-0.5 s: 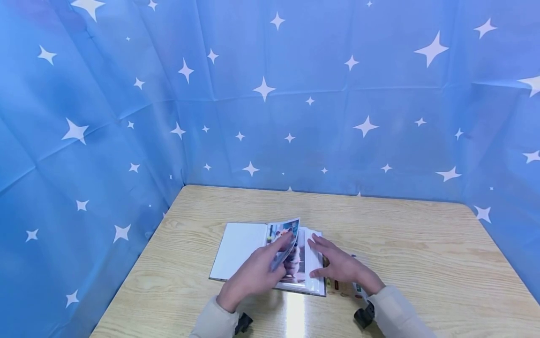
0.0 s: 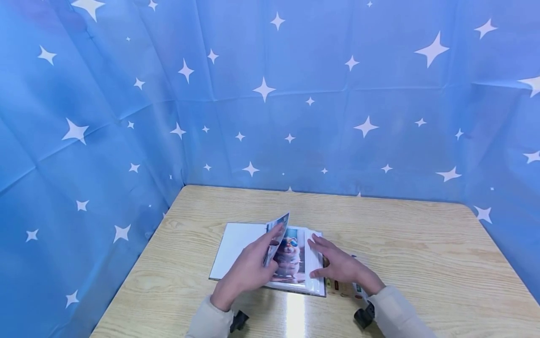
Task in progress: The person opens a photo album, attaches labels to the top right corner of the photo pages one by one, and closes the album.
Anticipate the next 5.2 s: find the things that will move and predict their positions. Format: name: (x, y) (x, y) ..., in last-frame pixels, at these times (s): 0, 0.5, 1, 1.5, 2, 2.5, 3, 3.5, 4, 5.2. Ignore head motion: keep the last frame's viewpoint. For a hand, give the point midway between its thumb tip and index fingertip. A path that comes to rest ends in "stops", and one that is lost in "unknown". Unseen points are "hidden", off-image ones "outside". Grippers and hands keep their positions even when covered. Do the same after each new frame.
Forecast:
left hand: (285, 243) (273, 236) (260, 232) (251, 230) (242, 230) (233, 234) (230, 238) stops

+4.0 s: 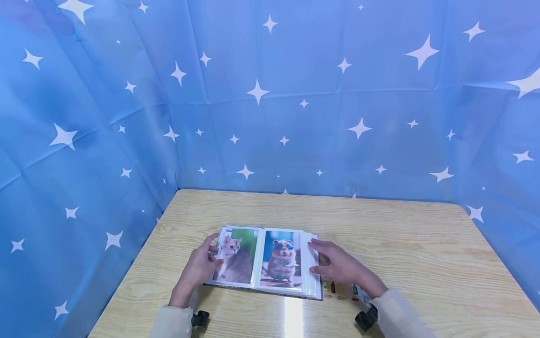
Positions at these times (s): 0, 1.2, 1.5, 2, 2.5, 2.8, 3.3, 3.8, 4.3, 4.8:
clear sticker sheet: (344, 285) (344, 285) (344, 285) (345, 282) (345, 281) (345, 281) (345, 281) (346, 280) (345, 277) (341, 272)
left hand: (226, 248) (227, 246) (227, 245) (227, 245) (226, 243) (230, 237) (250, 234) (275, 239) (301, 247) (314, 245)
right hand: (316, 256) (337, 268) (339, 267) (340, 265) (342, 264) (342, 263) (341, 263) (346, 253) (346, 249) (342, 246)

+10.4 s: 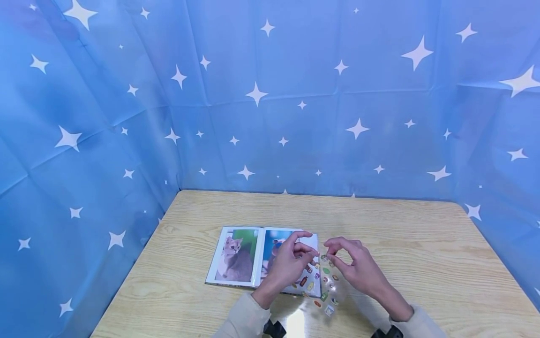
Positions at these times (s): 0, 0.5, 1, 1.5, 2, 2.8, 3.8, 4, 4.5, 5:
clear sticker sheet: (318, 281) (316, 279) (321, 279) (331, 279) (338, 278) (342, 279) (337, 276) stops
left hand: (321, 245) (319, 246) (319, 246) (323, 248) (326, 248) (328, 249) (328, 250) (326, 249) (317, 249) (300, 249)

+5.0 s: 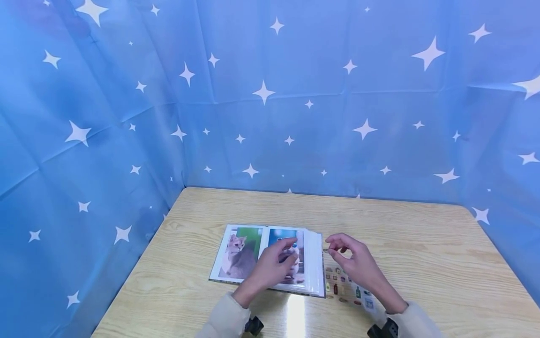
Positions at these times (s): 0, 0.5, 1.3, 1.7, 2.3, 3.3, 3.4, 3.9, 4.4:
small sticker label: (326, 251) (319, 249) (311, 241) (302, 239) (290, 235) (265, 227) (263, 227) (260, 229) (258, 231)
left hand: (304, 248) (288, 248) (269, 251) (263, 253) (262, 256) (263, 258) unknown
right hand: (334, 248) (328, 245) (318, 239) (311, 236) (298, 232) (273, 223) (271, 222) (267, 223) (265, 227)

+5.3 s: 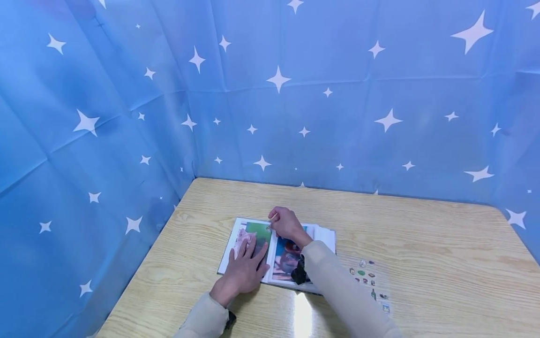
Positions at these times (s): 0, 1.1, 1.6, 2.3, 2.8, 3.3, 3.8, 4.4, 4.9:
right hand: (277, 223) (275, 226) (276, 225) (278, 223) (278, 221) (280, 219) (293, 217) (314, 227) (336, 236)

